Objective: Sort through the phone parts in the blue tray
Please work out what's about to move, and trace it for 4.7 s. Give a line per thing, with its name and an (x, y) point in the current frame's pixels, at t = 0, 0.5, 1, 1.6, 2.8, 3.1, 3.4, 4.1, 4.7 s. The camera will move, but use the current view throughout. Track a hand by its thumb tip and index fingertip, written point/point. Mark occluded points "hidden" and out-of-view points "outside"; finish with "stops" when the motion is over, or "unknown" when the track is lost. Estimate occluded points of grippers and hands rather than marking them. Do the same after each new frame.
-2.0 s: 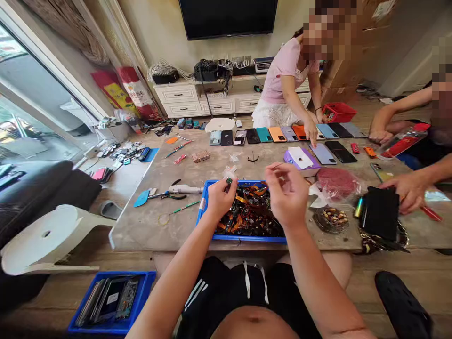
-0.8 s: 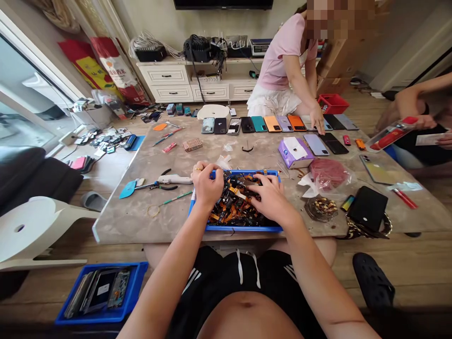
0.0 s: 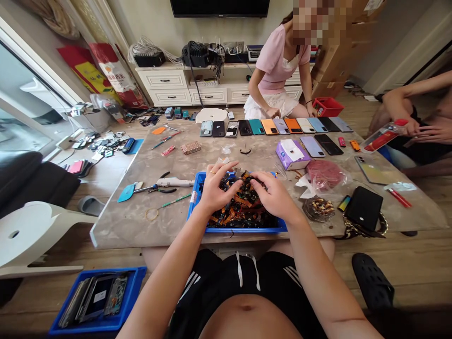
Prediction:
small black phone module: (245, 176) (245, 176) (258, 169) hidden hidden hidden hidden hidden hidden
bent orange flex cable: hidden hidden hidden hidden (244, 185) (248, 180) (252, 178) hidden hidden
left hand: (240, 180)/(238, 164) (233, 173)/(234, 176) (228, 170)/(230, 169) (220, 171)/(221, 175) (234, 179)/(232, 184) (234, 178)/(232, 183) (217, 172)/(219, 169) (243, 182)/(242, 180) (223, 171)/(224, 174)
right hand: (250, 181)/(245, 181) (247, 180)/(242, 181) (260, 172)/(253, 172) (248, 205)/(246, 198) (255, 181)/(254, 185) (265, 175)/(266, 179) (265, 174)/(261, 181) (247, 183)/(245, 188) (270, 177)/(259, 181)

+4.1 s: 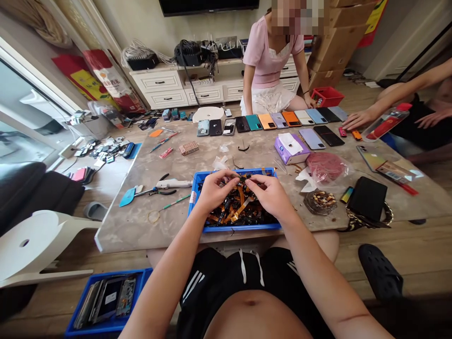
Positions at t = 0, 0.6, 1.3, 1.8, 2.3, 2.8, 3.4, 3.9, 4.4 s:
small black and silver circuit board: hidden hidden hidden hidden hidden (229, 167) (204, 163) (221, 195) (222, 197)
left hand: (240, 180)/(239, 178) (220, 169)/(221, 173) (207, 169)/(218, 174) (205, 171)/(216, 177) (226, 171)/(230, 168) (225, 169)/(227, 171) (204, 165)/(200, 165) (225, 193)/(224, 191) (229, 196)/(225, 193)
right hand: (245, 181)/(243, 186) (267, 172)/(257, 177) (249, 192)/(243, 193) (231, 204)/(229, 196) (257, 173)/(258, 175) (270, 165)/(268, 164) (254, 201)/(249, 200) (229, 201)/(227, 190) (231, 202)/(227, 203)

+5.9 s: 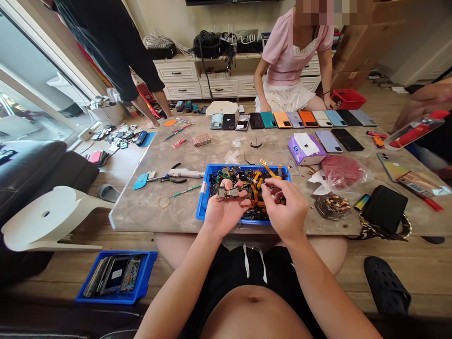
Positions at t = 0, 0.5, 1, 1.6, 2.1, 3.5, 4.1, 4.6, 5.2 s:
left hand: (234, 188)/(228, 191) (214, 177)/(218, 177) (217, 177)/(223, 177) (218, 177)/(224, 180) (220, 177)/(225, 180) (222, 179)/(226, 182) stops
right hand: (264, 189)/(262, 182) (295, 195)/(288, 194) (311, 175)/(307, 170) (299, 163)/(294, 159) (291, 186)/(278, 187) (292, 178)/(286, 170) (299, 164)/(299, 162) (261, 150)/(259, 155) (250, 143)/(255, 142)

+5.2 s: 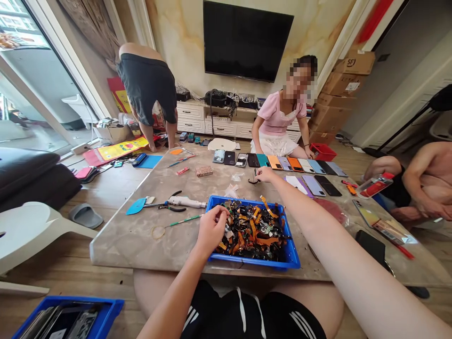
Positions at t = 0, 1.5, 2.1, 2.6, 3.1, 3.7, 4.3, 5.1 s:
left hand: (226, 211)/(229, 216) (227, 211)/(230, 216) (204, 214)/(212, 218) (196, 216)/(204, 218) (194, 216)/(200, 217) (193, 215)/(198, 216) stops

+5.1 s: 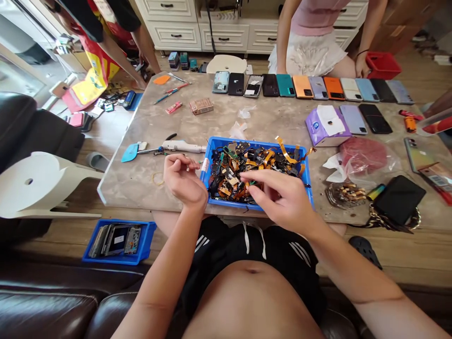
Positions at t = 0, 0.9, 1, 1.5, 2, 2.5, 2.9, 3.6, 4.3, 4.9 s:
long orange ribbon cable with black end: hidden hidden hidden hidden hidden hidden (265, 184) (283, 156) hidden hidden
short amber flex cable with connector: hidden hidden hidden hidden hidden hidden (234, 151) (240, 136) (244, 150) (234, 148)
left hand: (178, 160)/(182, 166) (178, 161)/(182, 167) (177, 161)/(182, 167) (192, 158)/(198, 162) (247, 193)/(247, 178) (237, 181)/(244, 175) (232, 162)/(230, 158) (232, 138)/(228, 137) (245, 151)/(241, 150) (232, 145)/(228, 144)
right hand: (249, 191)/(235, 178) (223, 192)/(226, 190) (226, 188)/(226, 189) (256, 168)/(249, 170) (269, 186)/(251, 180) (252, 192)/(247, 190) (261, 164)/(257, 164) (286, 146)/(280, 138) (252, 150)/(252, 146) (263, 155)/(263, 137)

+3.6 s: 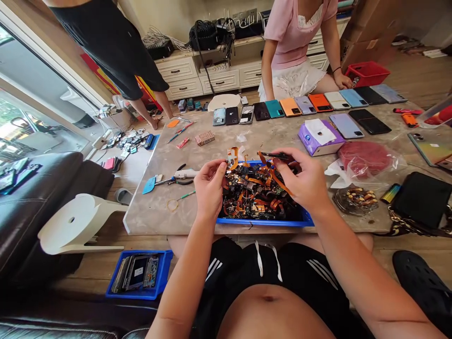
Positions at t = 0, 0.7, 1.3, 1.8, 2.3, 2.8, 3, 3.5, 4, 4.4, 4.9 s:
short amber flex cable with connector: (234, 160) (240, 171) (231, 170) (229, 167) (237, 167) (230, 168) (231, 168) (232, 167) hidden hidden hidden
thin black flex strip: hidden hidden hidden hidden hidden hidden hidden hidden (261, 156) (252, 159) (285, 145)
left hand: (227, 163)/(225, 162) (240, 172)/(237, 171) (229, 168)/(227, 168) (229, 168)/(226, 168) (235, 170)/(231, 170) (228, 168)/(225, 168) (227, 169)/(225, 168) (231, 170)/(227, 169) (247, 181)/(247, 179) (245, 175)/(240, 168) (240, 178)/(242, 176)
right hand: (274, 162)/(269, 157) (246, 170)/(247, 166) (256, 172)/(253, 158) (261, 163)/(251, 163) (248, 171)/(244, 167) (269, 159)/(262, 153) (249, 170)/(244, 170) (251, 170)/(250, 176) (268, 157)/(262, 159) (260, 162)/(256, 163) (288, 149)/(284, 157)

